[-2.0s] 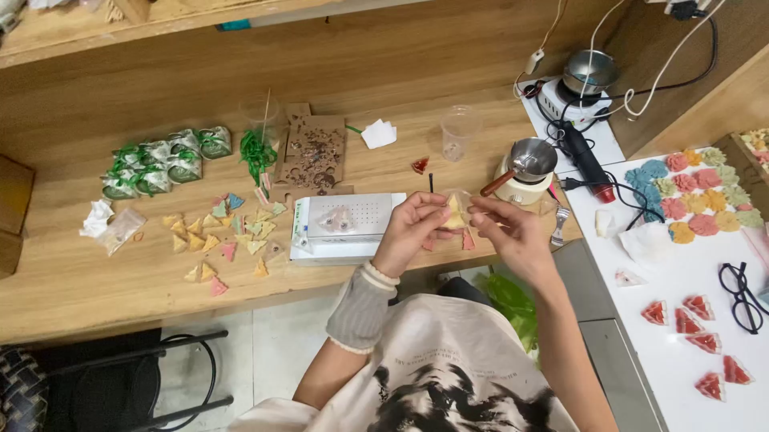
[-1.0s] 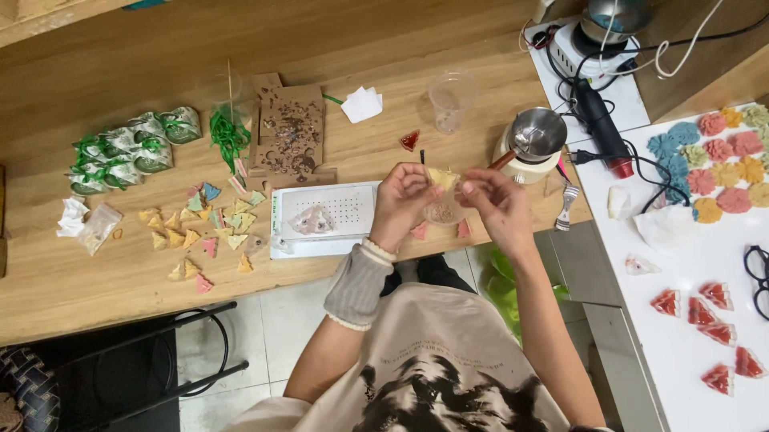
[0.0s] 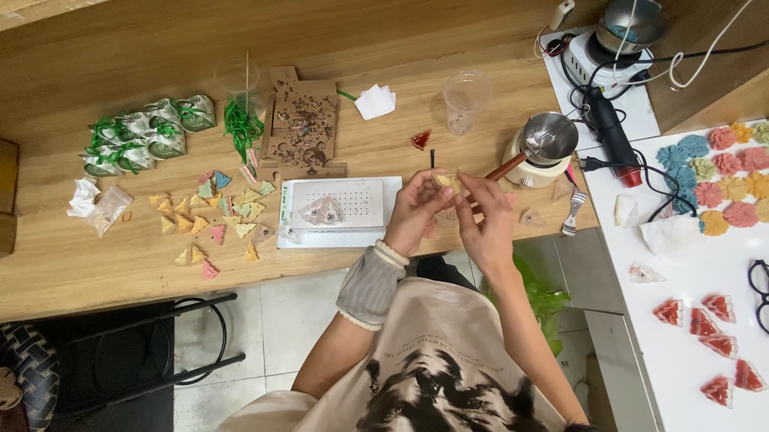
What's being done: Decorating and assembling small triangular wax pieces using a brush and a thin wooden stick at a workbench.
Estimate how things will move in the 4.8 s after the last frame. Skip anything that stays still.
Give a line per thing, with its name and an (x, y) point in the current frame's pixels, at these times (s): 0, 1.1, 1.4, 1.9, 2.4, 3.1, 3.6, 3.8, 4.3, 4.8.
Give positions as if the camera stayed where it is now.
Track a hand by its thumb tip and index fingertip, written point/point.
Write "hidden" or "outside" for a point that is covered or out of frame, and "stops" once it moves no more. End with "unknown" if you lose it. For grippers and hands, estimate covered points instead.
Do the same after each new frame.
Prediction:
yellow triangular wax piece: (447, 181) (456, 187) (457, 187) (454, 185) (451, 188) (452, 189) (455, 193) (459, 197) (465, 202) (467, 208)
clear triangular mold: (447, 182) (455, 189) (454, 188) (451, 187) (449, 189) (446, 191) (448, 192) (446, 191) (380, 198) (356, 202)
left hand: (449, 191)/(447, 172) (465, 198)/(464, 183) (465, 198)/(463, 185) (456, 195)/(461, 187) (453, 198)/(456, 187) (453, 197)/(461, 192) (453, 195)/(463, 192) (451, 191)/(458, 188) (401, 196)/(391, 186) (344, 207)/(351, 193)
right hand: (460, 198)/(461, 173) (470, 193)/(474, 190) (472, 192)/(475, 191) (468, 192)/(470, 192) (459, 203)/(470, 200) (463, 206)/(466, 207) (470, 209)/(467, 208) (474, 206)/(470, 207) (475, 209)/(474, 211) (478, 215)/(476, 216)

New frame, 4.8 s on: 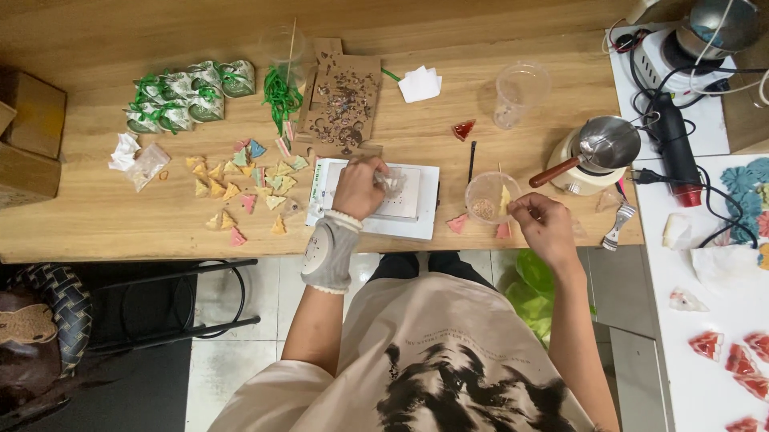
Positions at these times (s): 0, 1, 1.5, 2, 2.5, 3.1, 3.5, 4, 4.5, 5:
yellow triangular wax piece: (505, 199) (497, 200) (494, 190) (492, 188) (497, 193) (493, 188) (495, 186) (491, 189) (492, 176) (491, 179)
metal fork-like tool: (618, 226) (618, 226) (618, 215) (615, 227) (546, 192) (549, 185) (545, 184) (552, 187) (537, 188) (539, 192)
left hand: (376, 187)/(384, 172) (491, 181)/(496, 193) (478, 182)/(494, 181) (487, 203)/(491, 177) (495, 196)/(508, 175) (497, 197)/(505, 167) (490, 193)/(498, 162) (485, 194)/(491, 165) (484, 183)/(494, 163) (482, 182)/(487, 159)
right hand: (516, 208)/(513, 209) (511, 201)/(513, 197) (615, 224)/(613, 245) (625, 237)/(626, 241) (569, 183)/(564, 186) (570, 177)/(567, 181) (566, 176)/(564, 180) (574, 181)/(572, 185) (556, 183)/(552, 189) (557, 187)/(553, 188)

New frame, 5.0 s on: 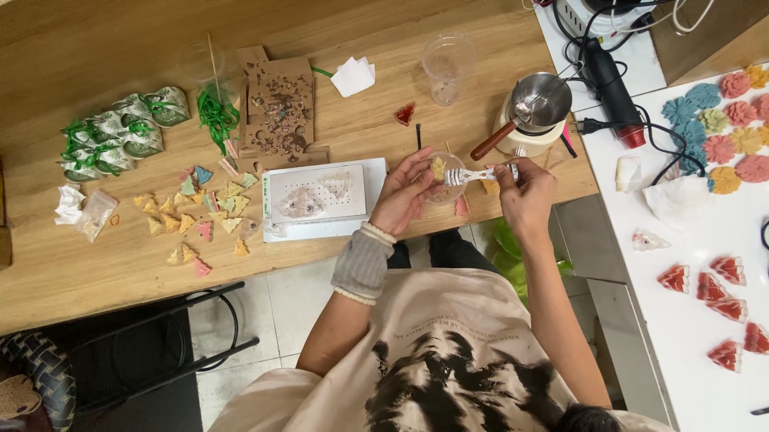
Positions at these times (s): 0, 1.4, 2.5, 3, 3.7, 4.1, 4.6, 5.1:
left hand: (428, 173)/(431, 149) (435, 159)/(444, 170) (430, 157)/(433, 174) (427, 159)/(425, 182) (435, 153)/(428, 177) (434, 155)/(428, 179) (418, 146)/(430, 155) (413, 151)/(419, 161)

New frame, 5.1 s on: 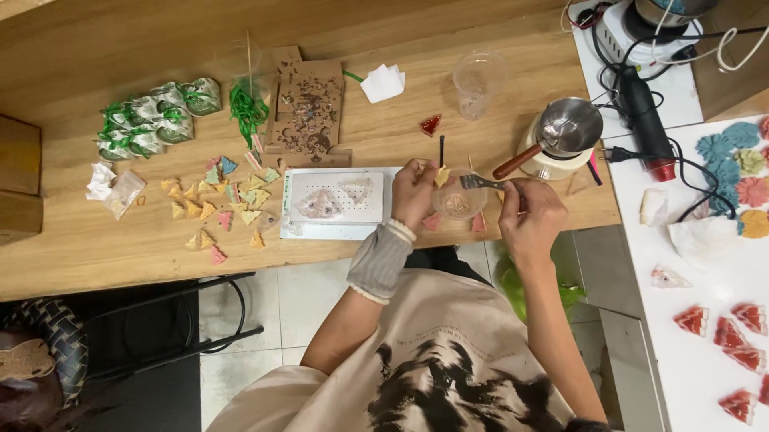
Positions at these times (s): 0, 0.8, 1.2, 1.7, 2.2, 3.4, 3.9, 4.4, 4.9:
yellow triangular wax piece: (441, 176) (451, 183) (453, 182) (449, 184) (442, 187) (459, 175) (382, 170) (373, 178) (379, 164)
metal fork-like tool: (491, 184) (498, 190) (493, 183) (493, 186) (499, 187) (577, 214) stops
thin black brush: (441, 151) (441, 151) (441, 151) (441, 151) (441, 151) (441, 151) (441, 151) (441, 151) (399, 147)
left hand: (432, 160)/(438, 169) (449, 180)/(455, 171) (455, 189)/(465, 172) (445, 191)/(457, 178) (447, 193)/(463, 176) (461, 185)/(464, 171) (366, 169)/(384, 156) (355, 174)/(374, 164) (361, 163)/(381, 154)
right hand: (509, 183)/(511, 185) (517, 185)/(518, 189) (517, 178)/(519, 178) (518, 178)/(516, 184) (524, 178)/(523, 182) (581, 231)/(580, 231) (469, 177)/(486, 185) (443, 174)/(439, 173) (443, 169)/(447, 167)

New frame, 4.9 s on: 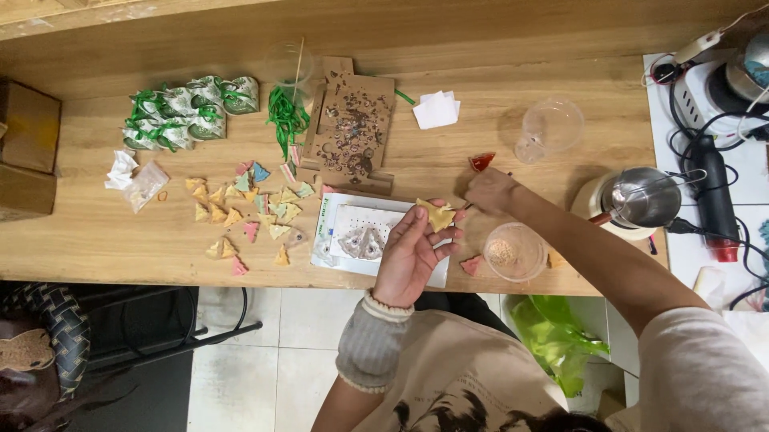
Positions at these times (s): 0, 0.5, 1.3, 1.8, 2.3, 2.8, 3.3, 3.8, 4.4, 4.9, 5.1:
yellow triangular wax piece: (437, 216) (459, 224) (510, 234) (511, 234) (503, 236) (499, 235) (509, 235) (509, 233) (505, 239) (515, 259) (506, 256)
thin black brush: (469, 206) (644, 349) outside outside outside outside outside outside outside outside outside
left hand: (418, 213)/(440, 204) (444, 216)/(457, 215) (498, 224)/(504, 229) (497, 223)/(507, 229) (491, 223)/(500, 231) (485, 220)/(495, 229) (492, 221)/(507, 232) (487, 219)/(512, 231) (487, 221)/(502, 228) (507, 236)/(535, 237) (503, 236)/(526, 230)
right hand: (484, 204)/(488, 201) (572, 225)/(569, 220) (545, 286)/(542, 279) (571, 280)/(564, 276) (577, 281)/(569, 278) (577, 276)/(568, 269) (567, 285)/(559, 280) (556, 279)/(551, 273) (577, 283)/(570, 277) (569, 281)/(564, 270) (581, 279)/(577, 272)

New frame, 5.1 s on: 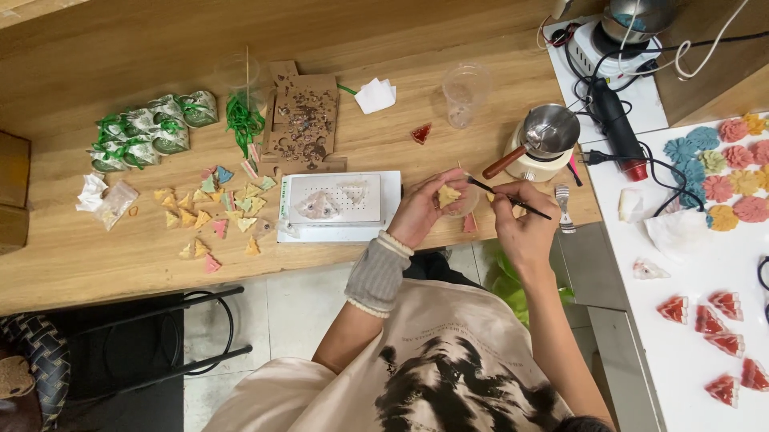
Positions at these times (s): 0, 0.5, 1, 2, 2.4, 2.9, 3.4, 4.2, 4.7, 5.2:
yellow triangular wax piece: (447, 196) (443, 193) (446, 192) (446, 187) (446, 186) (446, 191) (436, 187) (281, 240) (268, 279) (271, 256)
thin black brush: (508, 198) (514, 204) (502, 194) (499, 203) (513, 208) (508, 202) (512, 202) (502, 221) (466, 217) (456, 215)
left hand: (441, 176)/(461, 171) (437, 178)/(459, 169) (442, 176)/(468, 171) (438, 168)/(457, 166) (438, 180)/(458, 166) (449, 203)/(471, 164) (432, 193)/(445, 151) (278, 247)/(274, 224) (282, 278)/(275, 274) (284, 272)/(275, 261)
right hand: (503, 195)/(500, 191) (505, 201)/(495, 198) (498, 192)/(492, 189) (488, 202)/(485, 197) (503, 204)/(494, 203) (504, 198)/(497, 192) (507, 197)/(501, 192) (489, 220)/(487, 214) (453, 219)/(453, 213) (443, 216)/(442, 214)

